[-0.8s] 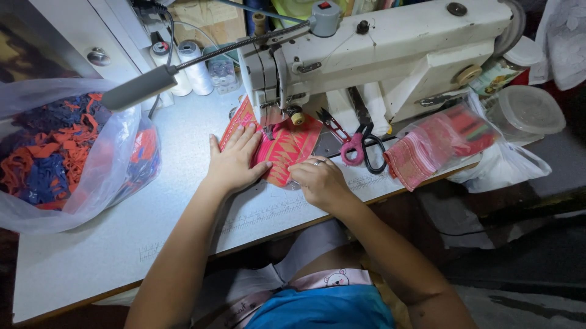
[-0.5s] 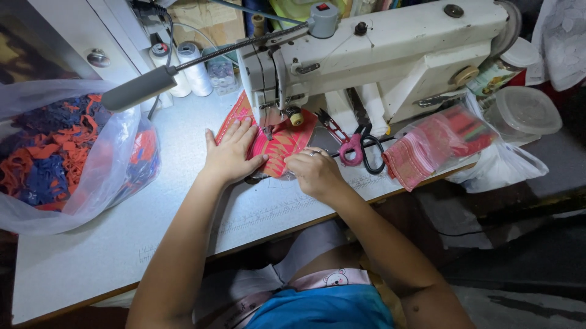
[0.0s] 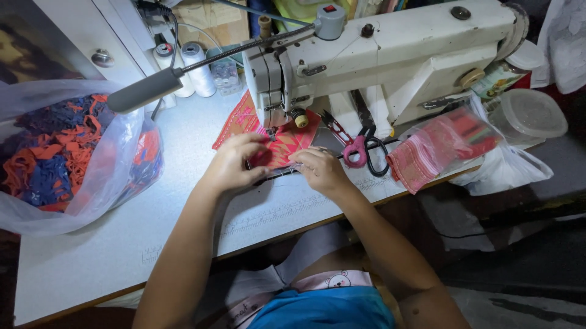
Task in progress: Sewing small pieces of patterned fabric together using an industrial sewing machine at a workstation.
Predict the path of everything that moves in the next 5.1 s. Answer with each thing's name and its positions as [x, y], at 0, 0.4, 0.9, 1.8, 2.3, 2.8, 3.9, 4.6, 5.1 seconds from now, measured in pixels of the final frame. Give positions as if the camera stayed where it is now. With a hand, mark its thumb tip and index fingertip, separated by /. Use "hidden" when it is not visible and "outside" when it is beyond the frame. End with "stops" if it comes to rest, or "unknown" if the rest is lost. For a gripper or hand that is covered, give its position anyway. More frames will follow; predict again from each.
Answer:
pink patterned fabric piece: [266, 136] [266, 133] [264, 134] [263, 136] [264, 133] [248, 117] [243, 102] [236, 101] [221, 132]
left hand: [268, 171]/[267, 147] [277, 168]/[275, 157] [274, 164]/[273, 159] [270, 167]/[271, 145] [263, 161]/[264, 136] [259, 145]/[259, 121] [260, 136]/[258, 117] [259, 135]/[256, 119] [256, 164]/[244, 140]
right hand: [294, 164]/[294, 165] [292, 157]/[295, 154] [292, 163]/[285, 153] [295, 172]/[281, 172] [292, 170]/[278, 166] [286, 158]/[275, 151] [287, 158]/[275, 149] [294, 150]/[287, 145] [293, 153]/[288, 146]

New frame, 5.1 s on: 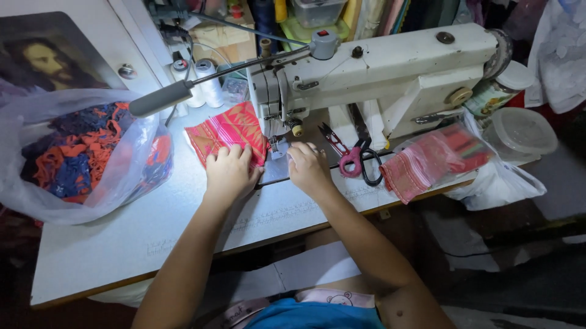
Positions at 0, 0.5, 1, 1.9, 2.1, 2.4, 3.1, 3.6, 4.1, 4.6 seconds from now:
pink patterned fabric piece: [227, 138] [217, 168] [216, 178] [220, 186] [217, 189] [214, 196] [217, 199] stops
red and black thread snips: [334, 140] [334, 140] [334, 140] [334, 140] [334, 140] [334, 140] [333, 132] [311, 163] [285, 168] [339, 141]
sewing machine handwheel: [500, 53] [500, 53] [500, 53] [508, 53] [511, 51] [509, 55] [484, 43] stops
left hand: [257, 169]/[247, 146] [252, 190]/[233, 174] [265, 155]/[260, 146] [264, 153]/[264, 153] [261, 158]/[262, 158] [261, 170]/[265, 171] [264, 185]/[272, 166] [261, 182]/[276, 164] [263, 182]/[278, 161] [256, 178]/[270, 171]
right hand: [292, 159]/[288, 153] [292, 161]/[288, 153] [384, 117]/[383, 101] [506, 69]/[503, 70] [517, 54]/[513, 50] [516, 37]/[513, 38] [328, 137]/[334, 137] [302, 165]/[306, 153] [282, 163]/[289, 168] [288, 144]/[295, 140]

